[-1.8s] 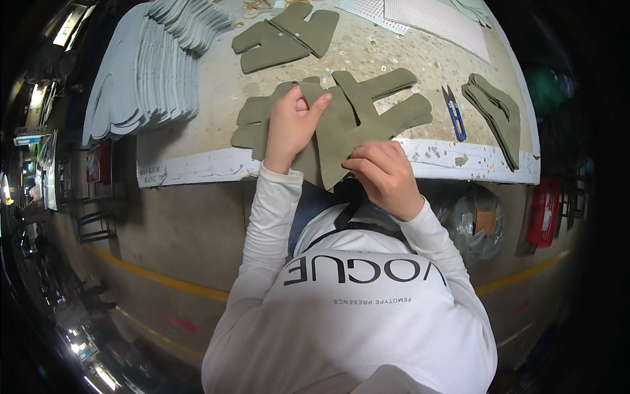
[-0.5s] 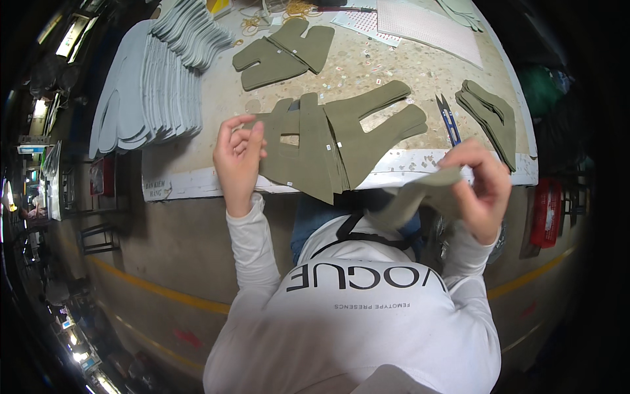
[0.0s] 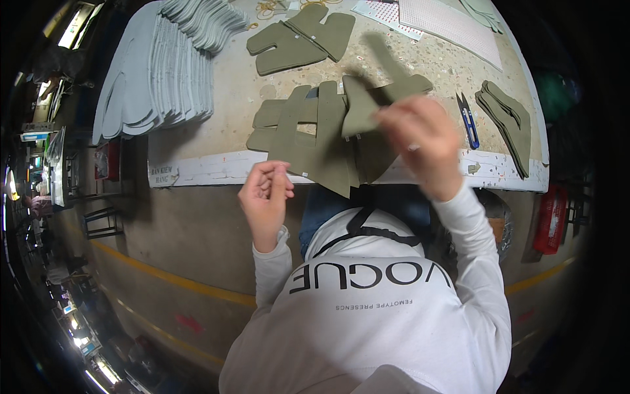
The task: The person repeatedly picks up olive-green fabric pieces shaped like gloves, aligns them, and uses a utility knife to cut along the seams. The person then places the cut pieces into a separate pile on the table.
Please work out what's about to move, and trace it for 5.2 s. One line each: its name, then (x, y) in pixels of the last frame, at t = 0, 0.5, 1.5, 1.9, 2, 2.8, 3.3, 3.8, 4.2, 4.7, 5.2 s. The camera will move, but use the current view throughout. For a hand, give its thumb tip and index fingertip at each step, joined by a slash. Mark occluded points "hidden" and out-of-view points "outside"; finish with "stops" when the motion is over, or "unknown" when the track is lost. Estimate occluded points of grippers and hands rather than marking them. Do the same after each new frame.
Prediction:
long olive forked fabric piece: (379, 98) (367, 141) (373, 139) stops
short olive notched fabric piece: (325, 31) (325, 31) (325, 31) (325, 30) (324, 30) (378, 18) (309, 135) (304, 155) (302, 156) (324, 155) (324, 155)
left hand: (280, 166)/(283, 165) (346, 184)/(328, 182) (249, 62)/(240, 61) (269, 60)/(248, 53) (265, 58)/(247, 56) (271, 58)/(256, 53) (234, 77)/(232, 77) (270, 150)/(262, 147) (255, 138)/(246, 142) (299, 66)/(294, 53) (298, 68)/(293, 54)
right hand: (394, 128)/(389, 116) (374, 188)/(372, 174) (386, 30)/(384, 19) (342, 26)/(352, 15) (345, 26)/(353, 17) (381, 0)/outside (341, 131)/(327, 102) (351, 166)/(332, 140) (343, 168)/(329, 141) (365, 172)/(358, 157) (409, 151)/(406, 140)

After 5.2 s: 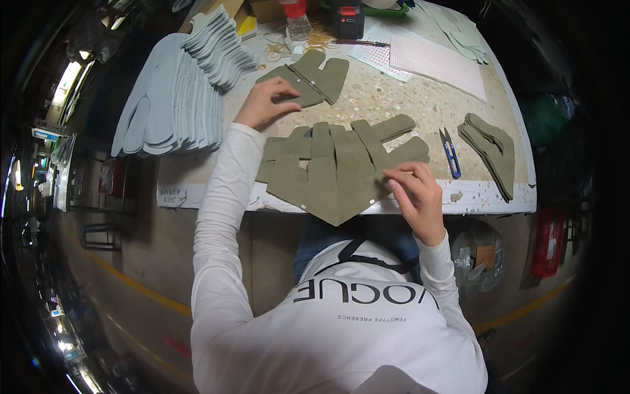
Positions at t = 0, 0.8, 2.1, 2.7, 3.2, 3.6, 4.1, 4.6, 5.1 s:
long olive forked fabric piece: (358, 172) (358, 172) (351, 180) (401, 184) (414, 186) (419, 185) (405, 172) hidden hidden
long olive forked fabric piece: (321, 148) (321, 148) (321, 152) (284, 142) (346, 164) (354, 170) (344, 171) hidden hidden
short olive notched fabric piece: (308, 183) (308, 183) (305, 186) (285, 180) (350, 180) (360, 181) (356, 189) hidden hidden
short olive notched fabric piece: (295, 89) (369, 170) (377, 166) (418, 177) (417, 176) (421, 175) (408, 163) (406, 159) (404, 92)
left hand: (299, 109)/(295, 96) (321, 189)/(322, 179) (284, 196)/(269, 192) (264, 140)/(270, 127) (335, 154)/(335, 125) (326, 178)/(336, 148) (326, 186)/(332, 159) (355, 189)/(351, 148) (306, 174)/(308, 157)
right hand: (394, 184)/(390, 174) (412, 155)/(409, 136) (381, 190)/(395, 164) (436, 185)/(434, 165) (433, 190)/(432, 172) (435, 185)/(434, 164) (409, 170)/(403, 143) (363, 180)/(361, 154) (410, 79)/(395, 58)

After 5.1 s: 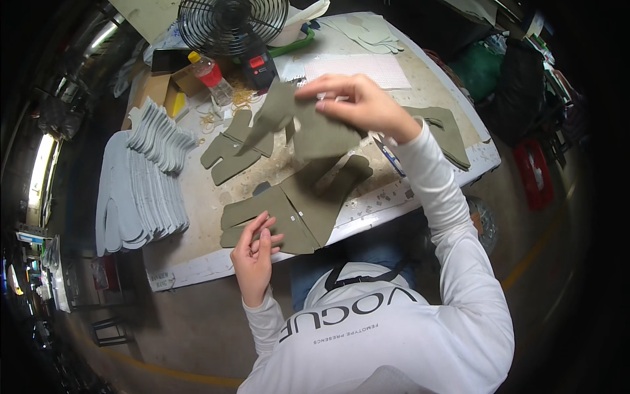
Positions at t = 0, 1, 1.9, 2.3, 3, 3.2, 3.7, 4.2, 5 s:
short olive notched fabric piece: (320, 123) (341, 99) (336, 103) stops
long olive forked fabric piece: (323, 195) (323, 195) (316, 193) (311, 191) (224, 246) (221, 253) (191, 289) (207, 249) (279, 231)
long olive forked fabric piece: (281, 217) (281, 217) (269, 217) (262, 227) (262, 227) (262, 227) (270, 229) (265, 235) (305, 181)
left hand: (264, 229)/(263, 213) (259, 234)/(258, 223) (272, 238)/(269, 233) (282, 224)/(280, 207) (213, 255)/(198, 239) (212, 264)/(197, 249) (178, 293)/(161, 276) (192, 242)/(172, 219) (286, 256)/(248, 237)
right hand: (320, 110)/(301, 96) (361, 122)/(353, 97) (335, 227)/(331, 221) (336, 210)/(336, 210) (318, 243)/(306, 226) (312, 229)/(303, 213) (281, 205)/(278, 189) (288, 236)/(268, 211) (330, 192)/(328, 157)

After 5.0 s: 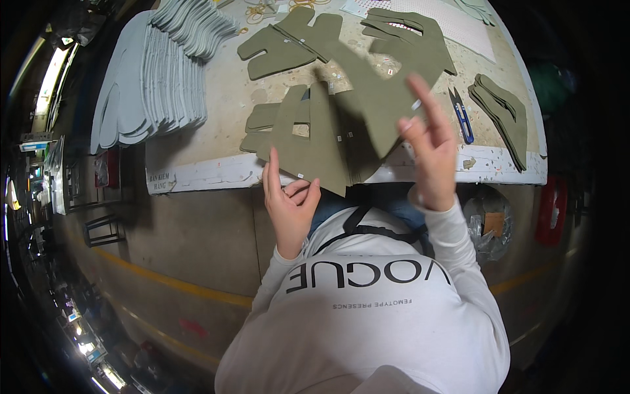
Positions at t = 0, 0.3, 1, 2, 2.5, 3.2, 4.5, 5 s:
blue thread snips: (462, 116) (462, 116) (461, 113) (340, 131) (341, 135) (359, 133) (333, 166) (333, 162)
long olive forked fabric piece: (313, 150) (312, 151) (322, 150) (319, 153) (319, 153) (315, 162) (310, 153) (313, 152)
long olive forked fabric piece: (382, 100) (355, 124) (360, 141) stops
left hand: (314, 181)/(275, 147) (310, 180)/(273, 147) (316, 128)/(300, 122) (314, 129)/(310, 117) (315, 128)/(310, 120) (303, 162)/(300, 155) (307, 175)/(281, 140) (306, 173)/(285, 135)
right hand: (398, 126)/(404, 86) (372, 153)/(368, 134) (460, 113)/(468, 100) (349, 134)/(358, 133) (350, 133)/(356, 134) (347, 136)/(353, 129) (324, 172)/(338, 169) (327, 175)/(349, 164)

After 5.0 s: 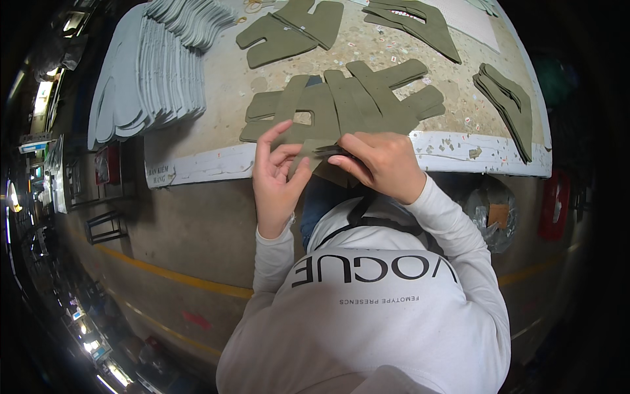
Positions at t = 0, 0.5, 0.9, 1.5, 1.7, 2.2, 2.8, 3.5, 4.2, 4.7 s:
blue thread snips: (337, 150) (329, 150) (344, 133) (477, 110) (479, 118) stops
short olive notched fabric piece: (274, 41) (274, 41) (274, 41) (274, 41) (274, 41) (274, 41) (274, 41) (274, 41) (247, 45) (240, 41)
left hand: (308, 162)/(286, 124) (306, 165)/(282, 124) (301, 151)/(278, 118) (308, 170)/(303, 157) (330, 180)/(339, 166) (323, 163)/(310, 133) (288, 98)/(277, 81) (261, 58)/(245, 49) (210, 49)/(219, 42) (207, 53)/(216, 45)
right hand: (331, 163)/(353, 153) (327, 162)/(347, 153) (343, 143)/(360, 136) (469, 99)/(475, 87) (424, 122)/(426, 108) (375, 173)/(372, 164) (382, 138)/(385, 131) (335, 15)/(335, 3) (337, 13)/(339, 7) (332, 19)/(333, 2)

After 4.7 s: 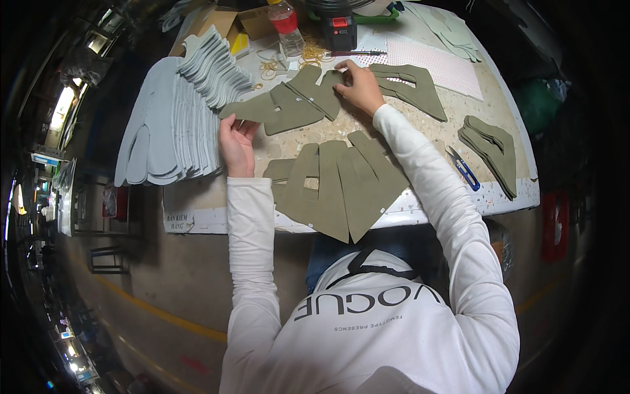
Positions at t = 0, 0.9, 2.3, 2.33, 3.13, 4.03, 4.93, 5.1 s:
long olive forked fabric piece: (323, 202) (323, 202) (323, 202) (323, 202) (329, 179) (331, 165) (313, 189) (315, 188)
long olive forked fabric piece: (368, 190) (368, 190) (368, 190) (368, 190) (363, 199) (453, 192) (371, 197) (376, 197)
short olive notched fabric piece: (321, 91) (313, 187) (308, 194) (308, 194) (312, 204) (324, 204) (307, 219) (307, 219)
short olive notched fabric piece: (258, 108) (223, 232) (378, 176) (378, 175) (384, 173) (465, 170) (374, 174) (378, 173)
left hand: (229, 116)/(237, 109) (196, 234)/(194, 218) (340, 214)/(332, 187) (328, 211)/(318, 186) (297, 209)/(285, 205) (313, 172)/(309, 151) (288, 205)/(288, 184) (290, 203)/(289, 178)
right hand: (336, 87)/(337, 71) (340, 193)/(327, 165) (403, 182)/(397, 170) (403, 182)/(397, 170) (389, 194)/(404, 158) (477, 172)/(472, 146) (391, 183)/(379, 162) (398, 180)/(387, 159)

